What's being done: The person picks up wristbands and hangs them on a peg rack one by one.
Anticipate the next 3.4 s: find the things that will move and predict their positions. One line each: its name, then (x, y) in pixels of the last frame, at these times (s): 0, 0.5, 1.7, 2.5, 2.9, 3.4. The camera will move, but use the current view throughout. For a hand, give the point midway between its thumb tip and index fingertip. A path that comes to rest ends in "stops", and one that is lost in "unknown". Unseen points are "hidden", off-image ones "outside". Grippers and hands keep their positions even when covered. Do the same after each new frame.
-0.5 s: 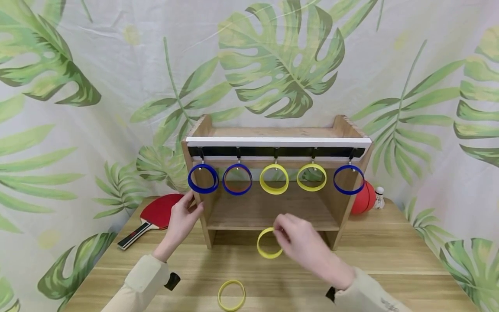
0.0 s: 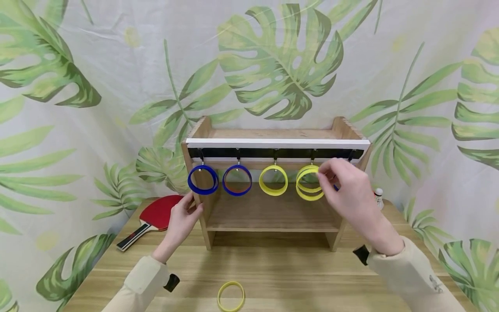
yellow wristband: (231, 296) (231, 296) (232, 297) (250, 280) (289, 237) (348, 188)
right hand: (309, 174) (311, 170) (233, 284) (241, 262) (284, 225) (346, 177)

